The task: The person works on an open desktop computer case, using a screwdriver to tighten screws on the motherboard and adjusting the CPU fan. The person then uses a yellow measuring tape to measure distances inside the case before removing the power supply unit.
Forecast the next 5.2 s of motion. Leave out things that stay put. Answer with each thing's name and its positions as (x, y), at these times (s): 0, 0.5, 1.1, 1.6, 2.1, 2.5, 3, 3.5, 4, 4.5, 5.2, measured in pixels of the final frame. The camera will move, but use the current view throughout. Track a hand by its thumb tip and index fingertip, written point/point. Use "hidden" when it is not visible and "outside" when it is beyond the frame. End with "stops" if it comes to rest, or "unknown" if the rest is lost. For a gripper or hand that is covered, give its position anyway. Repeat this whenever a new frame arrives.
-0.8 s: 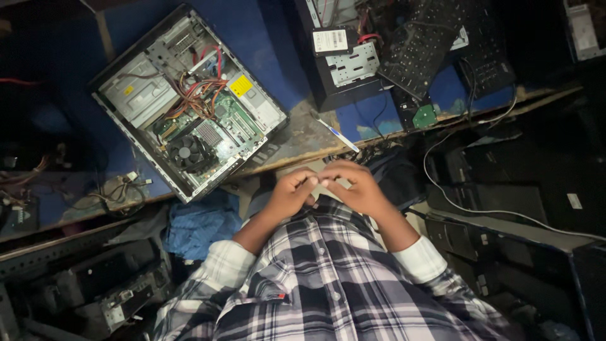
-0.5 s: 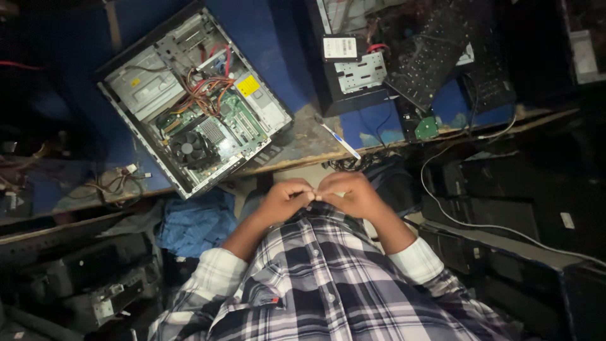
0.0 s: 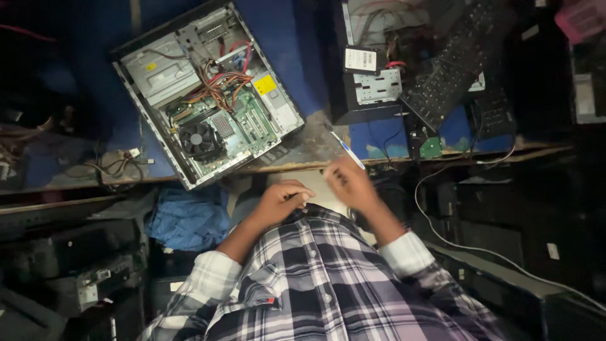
long yellow screwdriver: hidden hidden (285, 204) (326, 146) (328, 119) (321, 110) (317, 100) stops
left hand: (307, 196)/(312, 197) (294, 199)/(295, 193) (264, 178)/(266, 179) (259, 168)/(251, 152) (248, 189)/(245, 170) (205, 167)/(188, 165) (199, 165)/(186, 163) (211, 150)/(197, 144) (273, 95)/(274, 92) (253, 95)/(255, 95) (240, 103)/(247, 99)
right hand: (329, 176)/(328, 170) (364, 135)/(370, 133) (313, 216)/(310, 199) (327, 186)/(329, 190) (333, 152)/(337, 149) (330, 144)/(335, 137) (329, 137)/(349, 130) (305, 143)/(324, 119) (300, 143)/(319, 116) (299, 150)/(314, 129) (280, 142)/(287, 104)

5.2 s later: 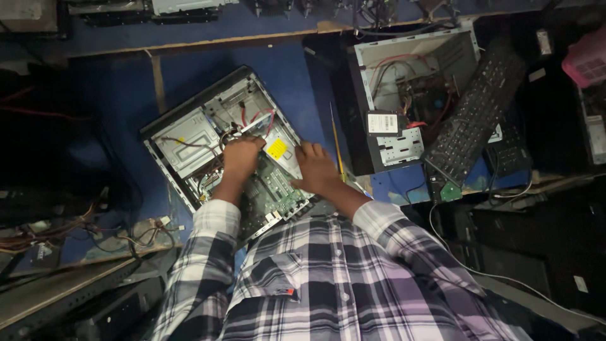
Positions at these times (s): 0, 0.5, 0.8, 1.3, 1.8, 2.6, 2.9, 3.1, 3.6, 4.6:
grey power supply unit with yellow label and cables: (286, 158) (283, 155) (282, 151) (287, 161) (283, 172) (364, 106) (335, 91) (332, 79) (321, 75) (316, 97)
left hand: (254, 150)/(260, 146) (258, 152)/(263, 146) (256, 147)/(264, 138) (253, 160)/(262, 149) (234, 156)/(207, 133) (261, 196)/(235, 181) (264, 213)/(251, 199) (254, 220)/(240, 208) (240, 232)/(222, 224) (228, 240)/(214, 239)
right hand: (293, 185)/(299, 150) (292, 177)/(299, 154) (288, 175)/(295, 149) (294, 186)/(301, 152) (303, 194)/(304, 149) (371, 119)/(390, 80) (333, 99)/(348, 89) (323, 86)/(342, 74) (310, 90)/(327, 84) (323, 169)/(335, 147)

